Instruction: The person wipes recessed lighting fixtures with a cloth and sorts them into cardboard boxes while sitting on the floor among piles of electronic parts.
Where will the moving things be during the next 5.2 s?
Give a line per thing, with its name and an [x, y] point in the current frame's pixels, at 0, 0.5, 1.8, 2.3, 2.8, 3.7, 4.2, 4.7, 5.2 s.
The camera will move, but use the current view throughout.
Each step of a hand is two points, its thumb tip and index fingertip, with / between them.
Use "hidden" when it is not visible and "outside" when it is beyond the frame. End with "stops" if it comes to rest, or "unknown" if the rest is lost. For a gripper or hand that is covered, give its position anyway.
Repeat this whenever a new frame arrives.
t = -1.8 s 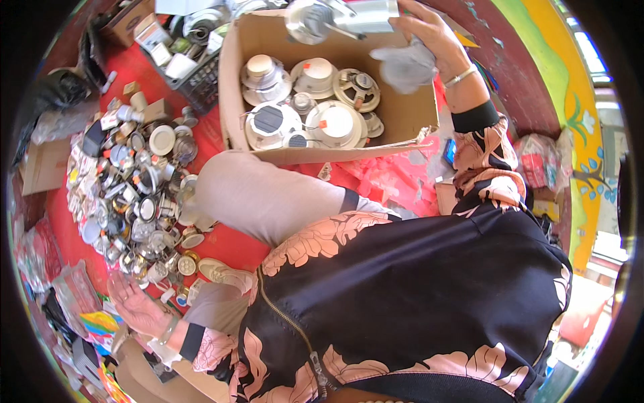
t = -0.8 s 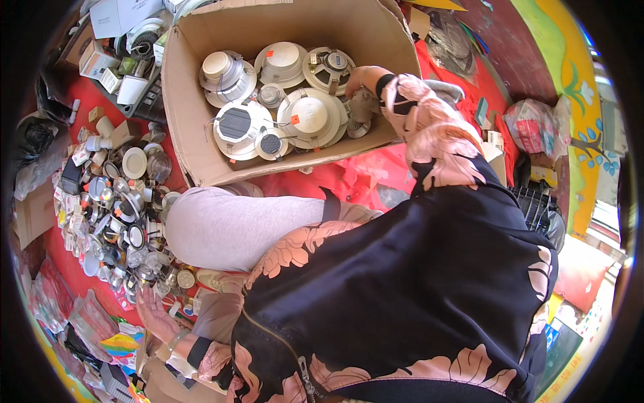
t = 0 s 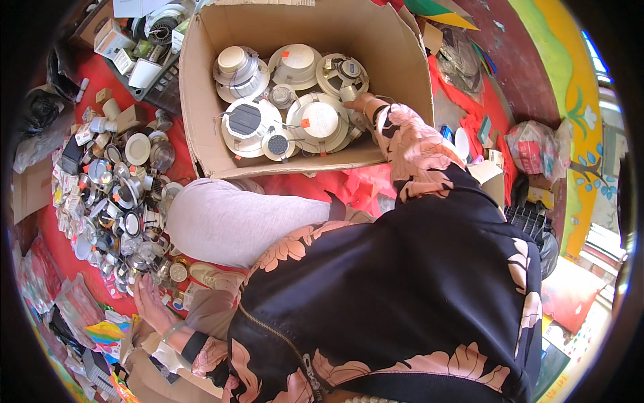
grey wiping cloth: hidden hidden [338, 82] [203, 325] [166, 245] [164, 264] [157, 256] [159, 254] [135, 246]
small silver spotlight with driver box: [354, 119] [346, 123] [342, 131] hidden hidden hidden hidden hidden hidden
light fixture in clear plastic wrap: hidden hidden [145, 259] [145, 259] [134, 261] [137, 263] [127, 289] stops
left hand: [138, 285]/[138, 276] [140, 290]/[139, 281] [133, 324]/[133, 314] [153, 284]/[149, 284] [128, 230]/[129, 246] [143, 276]/[138, 274] [127, 234]/[115, 248] [138, 222]/[131, 230] [146, 194]/[141, 195]
right hand: [341, 108]/[356, 108] [336, 111]/[348, 115] [299, 47]/[305, 55] [197, 349]/[199, 339] [204, 308]/[200, 301] [199, 317]/[195, 309] [192, 315]/[186, 309] [193, 315]/[183, 309] [166, 315]/[157, 307]

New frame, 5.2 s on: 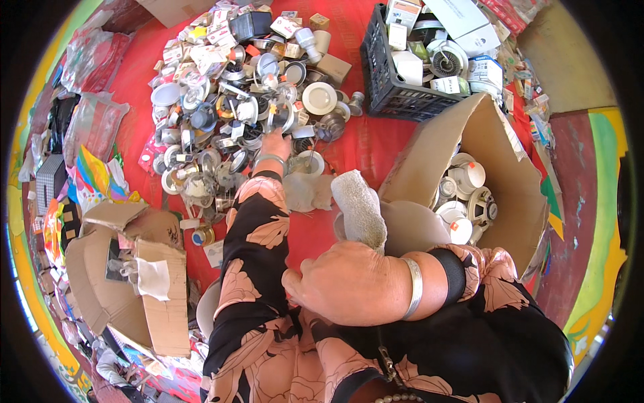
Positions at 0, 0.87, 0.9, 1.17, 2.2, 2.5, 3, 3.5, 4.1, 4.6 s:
white and silver recessed downlight with cable: [279, 115] [232, 126] [227, 130] [211, 143] [185, 170] [174, 189] [201, 201] [150, 211] [186, 198] [237, 196]
grey wiping cloth: [359, 210] [335, 244] [330, 250] [325, 255] [305, 188] [292, 174] [291, 192] [307, 159] [235, 97] [233, 154]
left hand: [289, 138]/[281, 132] [226, 133]/[227, 130] [225, 136]/[225, 133] [205, 148]/[208, 147] [161, 178]/[171, 169] [153, 201]/[160, 185] [178, 200]/[190, 199] [123, 232]/[128, 208] [157, 206]/[166, 187] [252, 215]/[256, 215]
right hand: [314, 296]/[310, 280] [288, 266]/[303, 253] [287, 264]/[302, 252] [281, 250]/[298, 240] [292, 172]/[299, 158] [282, 147]/[279, 131] [254, 149]/[260, 147] [294, 134]/[301, 132] [276, 20]/[248, 24] [250, 171]/[257, 159]

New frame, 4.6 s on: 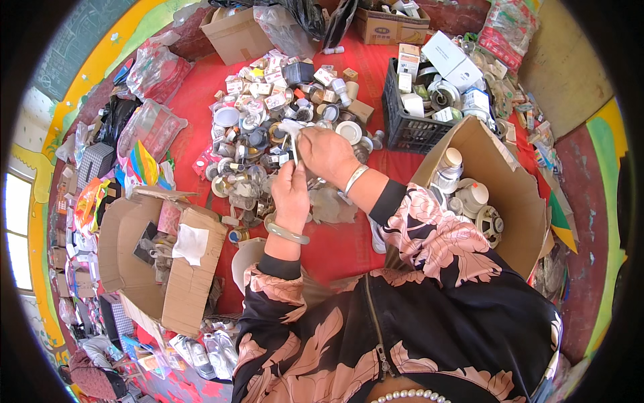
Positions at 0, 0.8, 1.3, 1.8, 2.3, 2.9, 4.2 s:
white and silver recessed downlight with cable: [295, 148] [284, 147] [285, 148] [292, 139] [271, 101] [303, 133] [264, 137]
grey wiping cloth: [294, 131] [288, 134] [302, 134] [299, 191] [349, 149] [308, 156] [335, 126]
left hand: [300, 166]/[302, 169] [283, 153]/[294, 155] [271, 150]/[281, 143] [279, 155]/[270, 148] [268, 128]/[279, 126] [294, 143]/[289, 142] [231, 145]/[238, 136]
right hand: [303, 140]/[307, 140] [299, 130]/[303, 133] [295, 136]/[298, 124] [307, 118]/[299, 122] [282, 132]/[285, 113] [315, 115]/[307, 120] [369, 75]/[349, 85]

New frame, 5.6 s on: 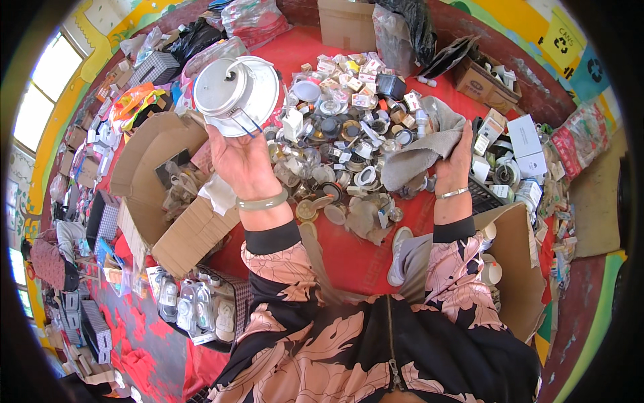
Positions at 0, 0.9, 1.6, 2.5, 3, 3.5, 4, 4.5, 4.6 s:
white and silver recessed downlight with cable: [235, 95] [301, 112] [373, 135] [308, 110] [355, 169] [365, 174] [385, 138] [357, 147] [344, 140]
grey wiping cloth: [423, 149] [407, 136] [408, 153] [384, 157] [388, 175] [393, 189] [398, 189] [458, 193] [512, 228]
left hand: [208, 125]/[214, 105] [267, 117]/[278, 100] [336, 114]/[353, 110] [273, 107]/[281, 96] [344, 140]/[340, 149] [352, 139]/[356, 137] [350, 136]/[360, 141] [333, 130]/[344, 129] [321, 129]/[331, 126]
right hand: [468, 121]/[453, 115] [438, 118]/[419, 110] [411, 130]/[398, 120] [418, 126]/[406, 122] [380, 157]/[382, 151] [383, 152]/[384, 149] [420, 132]/[409, 124] [503, 192]/[506, 186] [561, 252]/[563, 237]

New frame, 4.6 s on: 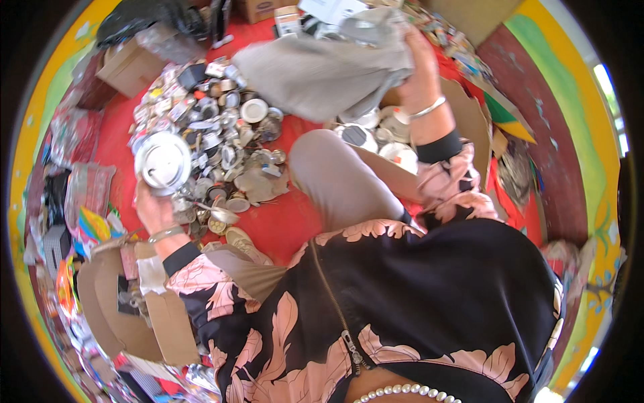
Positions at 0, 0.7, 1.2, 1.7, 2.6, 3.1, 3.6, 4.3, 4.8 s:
white and silver recessed downlight with cable: [163, 162] [179, 159] [157, 193] [124, 171] [133, 168] [148, 154] [163, 151] [174, 151] [170, 154]
grey wiping cloth: [330, 71] [426, 169] [371, 159] [382, 166] [421, 186] [362, 117] [161, 157] [176, 147] [187, 141]
left hand: [141, 175]/[148, 164] [156, 175]/[160, 160] [148, 201]/[150, 195] [122, 193]/[123, 178] [128, 188]/[131, 175] [142, 172]/[137, 160] [178, 160]/[166, 148] [183, 166]/[176, 145] [152, 172]/[157, 160]
right hand: [403, 36]/[394, 24] [420, 168]/[416, 165] [362, 148]/[359, 141] [373, 155]/[370, 147] [411, 182]/[415, 178] [348, 85]/[342, 84] [171, 155]/[156, 135] [182, 144]/[168, 134] [185, 187]/[171, 188]

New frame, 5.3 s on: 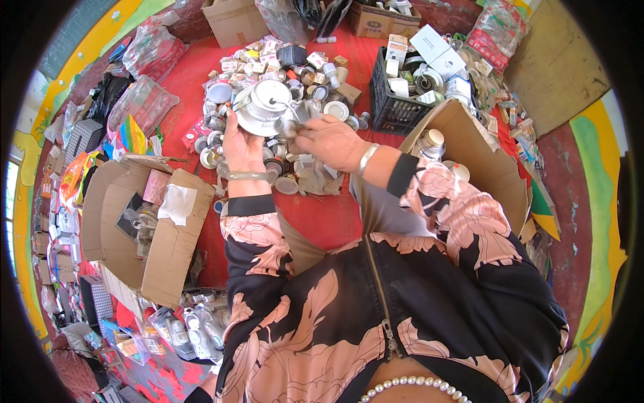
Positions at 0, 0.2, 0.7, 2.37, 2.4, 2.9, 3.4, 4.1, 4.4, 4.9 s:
white and silver recessed downlight with cable: [265, 107] [265, 108] [293, 109] [358, 100] [356, 102] [310, 123] [251, 114] [277, 122] [284, 134] [260, 124]
grey wiping cloth: [298, 119] [328, 129] [333, 93] [359, 148] [358, 149] [340, 160] [367, 116] [278, 83] [270, 97] [327, 134]
left hand: [229, 109]/[242, 101] [228, 112]/[240, 103] [256, 107]/[269, 99] [265, 123]/[265, 116] [271, 121]/[268, 109] [309, 131]/[289, 112] [224, 130]/[236, 115] [251, 126]/[260, 110] [249, 124]/[261, 117] [225, 126]/[232, 116]
right hand: [313, 149]/[303, 142] [344, 128]/[335, 113] [333, 97]/[327, 76] [381, 88]/[370, 90] [385, 86]/[375, 88] [334, 109]/[338, 109] [384, 87]/[379, 85] [301, 105]/[287, 93] [303, 117]/[282, 105] [341, 118]/[326, 114]

